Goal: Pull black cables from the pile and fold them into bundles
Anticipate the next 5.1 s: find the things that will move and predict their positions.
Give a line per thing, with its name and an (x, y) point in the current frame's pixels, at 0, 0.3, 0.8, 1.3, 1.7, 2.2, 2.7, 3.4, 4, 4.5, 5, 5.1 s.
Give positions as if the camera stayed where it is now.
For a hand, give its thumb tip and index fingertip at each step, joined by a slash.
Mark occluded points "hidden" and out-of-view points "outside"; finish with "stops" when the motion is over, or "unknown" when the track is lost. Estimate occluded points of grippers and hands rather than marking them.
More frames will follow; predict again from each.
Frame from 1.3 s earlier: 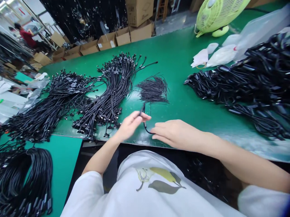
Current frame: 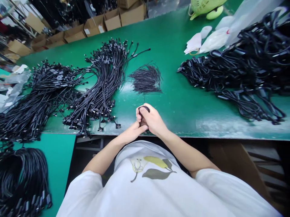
black cable: (143, 118) (146, 123) (147, 127) (150, 124) (152, 124) (130, 110) (136, 109) (145, 113) (144, 129) (136, 113) stops
left hand: (149, 125)/(151, 123) (156, 130)/(156, 128) (152, 129)/(153, 135) (153, 126)/(155, 129) (153, 123)/(157, 129) (129, 106)/(134, 110) (135, 109)/(139, 116) (144, 116)/(144, 123) (144, 129)/(141, 134) (135, 113)/(136, 119) stops
right hand: (137, 108)/(138, 112) (139, 107)/(140, 108) (146, 104)/(144, 114) (147, 102)/(145, 106) (148, 99)/(146, 105) (135, 120)/(133, 118) (139, 114)/(140, 103) (148, 111)/(144, 109) (147, 129)/(148, 130) (161, 88)/(161, 89) (161, 91)/(162, 92) (163, 91)/(163, 92)

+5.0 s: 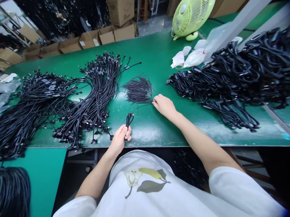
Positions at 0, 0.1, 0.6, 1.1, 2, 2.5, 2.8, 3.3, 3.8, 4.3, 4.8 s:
black cable: (128, 125) (128, 124) (135, 123) (135, 128) (127, 122) (135, 122) (130, 132) (134, 131) (134, 125) (141, 126) (142, 128)
black twist tie: (147, 102) (147, 103) (132, 123) (130, 123) (127, 122) (135, 126) (130, 131) (134, 130) (134, 125) (141, 126) hidden
left hand: (129, 126)/(131, 130) (129, 126)/(130, 131) (136, 123)/(138, 120) (136, 130)/(138, 130) (125, 120)/(131, 116) (133, 129)/(138, 131) (122, 120)/(133, 124) (131, 125)/(136, 120) (135, 131)/(137, 122) (137, 127)/(137, 118) (145, 130)/(146, 122)
right hand: (153, 102)/(154, 103) (155, 102)/(155, 103) (138, 128)/(137, 129) (135, 135)/(135, 135) (129, 123)/(130, 127) (137, 123)/(140, 126) (134, 133)/(136, 136) (138, 130)/(139, 135) (141, 130)/(139, 126) (146, 130)/(151, 130) (142, 131)/(145, 129)

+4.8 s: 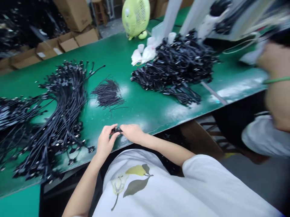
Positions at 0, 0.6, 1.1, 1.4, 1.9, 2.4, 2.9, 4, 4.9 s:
black cable: (117, 130) (184, 91) hidden hidden hidden hidden hidden hidden hidden
black cable: hidden hidden (68, 125) (82, 128) (62, 121) (72, 125) (92, 132) (95, 129) (108, 141)
left hand: (119, 131)/(118, 124) (117, 136)/(120, 132) (64, 129)/(68, 127) (85, 154)/(90, 145) (23, 164)/(32, 154) (50, 144)/(56, 138) (65, 163)/(76, 162) (89, 130)/(95, 137) (106, 138)/(115, 143)
right hand: (119, 133)/(122, 129) (176, 92)/(170, 100) (139, 107)/(134, 107) (76, 127)/(69, 121) (103, 115)/(106, 117) (118, 112)/(121, 113) (126, 102)/(127, 102) (100, 124)/(107, 128) (93, 120)/(98, 128)

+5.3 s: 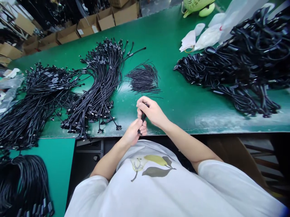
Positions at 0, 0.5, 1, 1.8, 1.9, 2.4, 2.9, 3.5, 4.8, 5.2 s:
black cable: (143, 119) (145, 129) (142, 130) (140, 111) (140, 110) (137, 121) (144, 115) (145, 112) (139, 112) (140, 113)
left hand: (143, 118)/(143, 125) (142, 130)/(142, 133) (147, 128)/(143, 134) (140, 111)/(143, 111) (138, 111)/(142, 110) (140, 116)/(138, 122) (140, 119)/(145, 121) (140, 114)/(146, 114) (141, 123)/(146, 128) (140, 116)/(143, 111)
right hand: (140, 101)/(139, 105) (145, 132)/(150, 133) (145, 130)/(148, 130) (144, 117)/(144, 117) (143, 116)/(141, 118) (141, 120)/(140, 119) (144, 119)/(145, 120) (145, 116)/(144, 118) (138, 112)/(146, 118) (140, 113)/(145, 119)

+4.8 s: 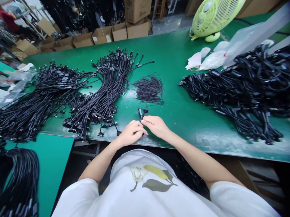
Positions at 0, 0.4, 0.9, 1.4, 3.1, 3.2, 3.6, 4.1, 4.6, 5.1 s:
black cable: hidden hidden hidden hidden (113, 103) (113, 102) (123, 114) (106, 84) (140, 125) (120, 110)
left hand: (143, 131)/(147, 137) (143, 124)/(146, 120) (143, 122)/(146, 122) (149, 124)/(151, 124) (114, 110)/(113, 106) (114, 109)/(116, 103) (121, 138)/(124, 140) (52, 155)/(63, 159) (133, 132)/(139, 134) (107, 113)/(112, 114)
right hand: (141, 121)/(148, 127) (143, 121)/(147, 128) (151, 119)/(147, 112) (151, 110)/(147, 110) unknown

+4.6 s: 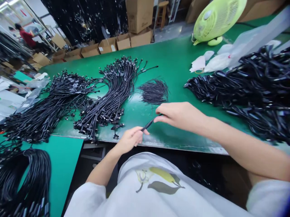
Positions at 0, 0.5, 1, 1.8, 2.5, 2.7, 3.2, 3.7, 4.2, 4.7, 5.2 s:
black cable: (149, 125) (129, 111) (139, 117) (148, 116) (158, 136) (158, 137) (151, 140) (152, 137) (145, 124) (150, 122) (148, 133)
black twist tie: hidden hidden hidden hidden hidden hidden hidden hidden (162, 104) (147, 123) hidden
left hand: (142, 131)/(148, 134) (117, 114)/(122, 115) (124, 117)/(129, 117) (144, 119)/(147, 128) (158, 138)/(161, 144) (158, 134)/(161, 141) (158, 135)/(153, 142) (156, 136)/(153, 142) (147, 125)/(146, 131) (153, 124)/(154, 123) (152, 131)/(152, 135)
right hand: (154, 119)/(158, 117) (167, 128)/(165, 127) (160, 140)/(166, 144) (160, 110)/(156, 120) (155, 113)/(152, 118) (156, 112)/(153, 119) (159, 135)/(153, 133) (156, 137)/(158, 137) (169, 105)/(168, 106) (153, 128)/(152, 129) (152, 134)/(151, 134)

